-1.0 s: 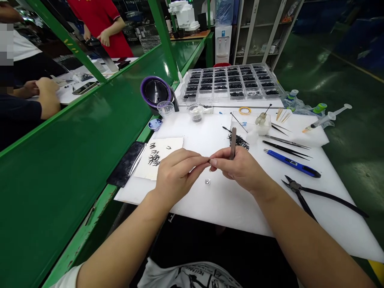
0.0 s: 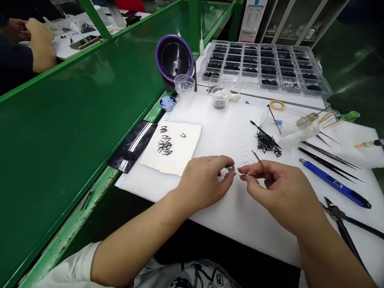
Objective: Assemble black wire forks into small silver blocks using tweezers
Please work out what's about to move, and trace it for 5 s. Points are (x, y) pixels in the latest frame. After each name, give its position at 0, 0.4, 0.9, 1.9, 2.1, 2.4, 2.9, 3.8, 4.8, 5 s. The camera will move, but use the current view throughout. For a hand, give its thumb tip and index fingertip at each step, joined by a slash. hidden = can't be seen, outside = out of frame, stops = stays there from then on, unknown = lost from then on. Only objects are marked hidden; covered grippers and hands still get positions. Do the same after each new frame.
long silver tweezers: (262, 166) (254, 173) (253, 176) (244, 175) (245, 175) (242, 173) (237, 170) (236, 166) stops
black wire fork: (242, 174) (236, 175) (234, 175) (233, 178) (233, 177) (231, 176) (230, 176) stops
left hand: (232, 174)/(233, 168) (231, 174)/(234, 171) (229, 174)/(233, 172) (228, 176)/(230, 175) (227, 175)/(229, 174) (225, 175)/(226, 176) (224, 174)/(229, 174) stops
right hand: (246, 178)/(245, 180) (241, 178)/(238, 179) (240, 178)/(237, 178) (239, 180)/(234, 183) (238, 180)/(232, 182) (236, 178)/(230, 181) (234, 176)/(228, 179) (234, 175)/(231, 180) (233, 179)/(234, 183) (233, 178)/(232, 182)

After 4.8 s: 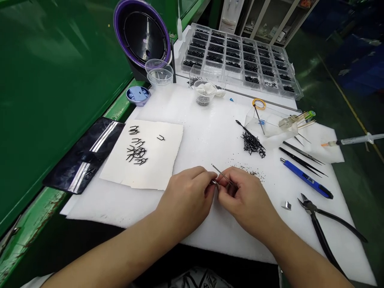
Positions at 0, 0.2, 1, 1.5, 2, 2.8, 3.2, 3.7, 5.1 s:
long silver tweezers: (224, 175) (223, 174) (221, 173) (222, 173) (221, 175) (249, 167) (243, 166) (241, 175) (265, 162)
small silver block: (214, 182) (214, 182) (215, 181) (214, 180) (214, 180) hidden hidden hidden (223, 191)
black wire fork: (217, 184) (217, 184) (218, 184) (217, 183) (218, 183) (230, 175) (226, 175) (222, 178) (136, 168)
left hand: (209, 184)/(217, 182) (210, 183)/(218, 181) (210, 183)/(218, 180) (211, 184)/(218, 179) (212, 184)/(218, 180) (229, 179)/(231, 186) (226, 177)/(224, 187) (223, 178)/(221, 187) (137, 171)/(137, 173)
right hand: (223, 188)/(224, 193) (223, 187)/(223, 192) (222, 187)/(221, 190) (223, 186)/(222, 190) (225, 187)/(221, 190) (232, 181)/(233, 181) (230, 179)/(227, 179) (225, 186)/(223, 182) (258, 172)/(258, 190)

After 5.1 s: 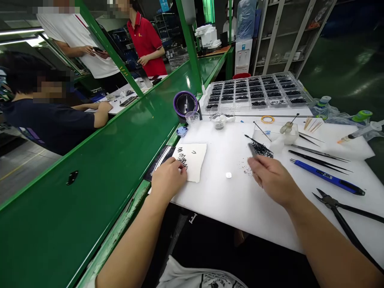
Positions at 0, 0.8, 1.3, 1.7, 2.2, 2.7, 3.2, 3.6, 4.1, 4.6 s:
long silver tweezers: (254, 154) (301, 206) (301, 212) (302, 211) (303, 209) (303, 208) (311, 209) (296, 202) (294, 200) (288, 206)
small silver block: (229, 174) (239, 175) (240, 177) (240, 176) (241, 178) (240, 178) (249, 182) stops
left hand: (182, 168)/(182, 171) (236, 178)/(237, 179) (236, 180)/(235, 185) (238, 180)/(236, 184) (236, 182)/(237, 184) (237, 182)/(237, 183) (246, 184)/(247, 187) (247, 186)/(250, 187) stops
right hand: (248, 159)/(256, 175) (269, 190)/(263, 186) (278, 193)/(276, 184) (277, 192)/(273, 183) (277, 191)/(273, 183) (277, 191)/(275, 183) (274, 194)/(272, 186) (264, 192)/(261, 186) (262, 191)/(259, 186) (260, 192)/(257, 186)

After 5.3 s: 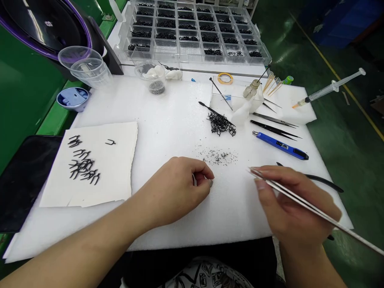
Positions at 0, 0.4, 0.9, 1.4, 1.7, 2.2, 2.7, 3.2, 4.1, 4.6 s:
long silver tweezers: (312, 209) (293, 184) (293, 183) (302, 194) (301, 180) (294, 178) (295, 178) (294, 177) (268, 214) (266, 213)
right hand: (255, 183)/(258, 173) (258, 166)/(260, 165) (258, 166)/(259, 163) (258, 172)/(261, 167) (260, 165)/(264, 162) (258, 165)/(260, 164) (258, 164)/(260, 163) (258, 164)/(260, 163) (228, 197)/(225, 195) (228, 196)/(225, 195)

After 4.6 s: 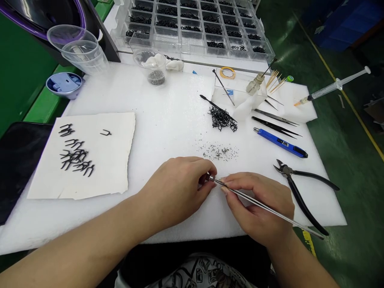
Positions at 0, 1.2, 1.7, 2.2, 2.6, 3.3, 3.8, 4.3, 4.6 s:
long silver tweezers: (267, 208) (287, 178) (285, 178) (283, 177) (290, 195) (273, 212) (271, 212) (265, 215) (265, 216)
left hand: (210, 180)/(213, 180) (208, 175)/(215, 176) (202, 178)/(216, 173) (206, 179)/(213, 177) (205, 182)/(212, 177) (209, 182)/(216, 180) (209, 183)/(216, 181) (207, 183)/(222, 184) (209, 176)/(222, 185)
right hand: (228, 191)/(226, 190) (248, 168)/(250, 165) (246, 167)/(248, 166) (246, 167)/(247, 165) (247, 177)/(249, 173) (229, 194)/(228, 190) (228, 194)/(227, 188) (225, 195)/(224, 190) (226, 195)/(223, 191)

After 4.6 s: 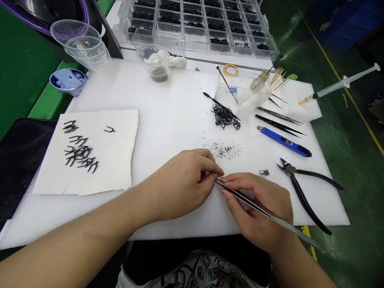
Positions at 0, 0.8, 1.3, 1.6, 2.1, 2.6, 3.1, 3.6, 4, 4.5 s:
long silver tweezers: (269, 214) (271, 214) (270, 211) (270, 210) (270, 210) (275, 209) (275, 190) (273, 180) (273, 179) (278, 193)
right hand: (229, 193)/(226, 189) (230, 194)/(229, 190) (229, 194)/(229, 188) (228, 194)/(229, 187) (228, 193)/(228, 187) (228, 190)/(225, 187) (228, 187)/(222, 185) (227, 187)/(222, 179) stops

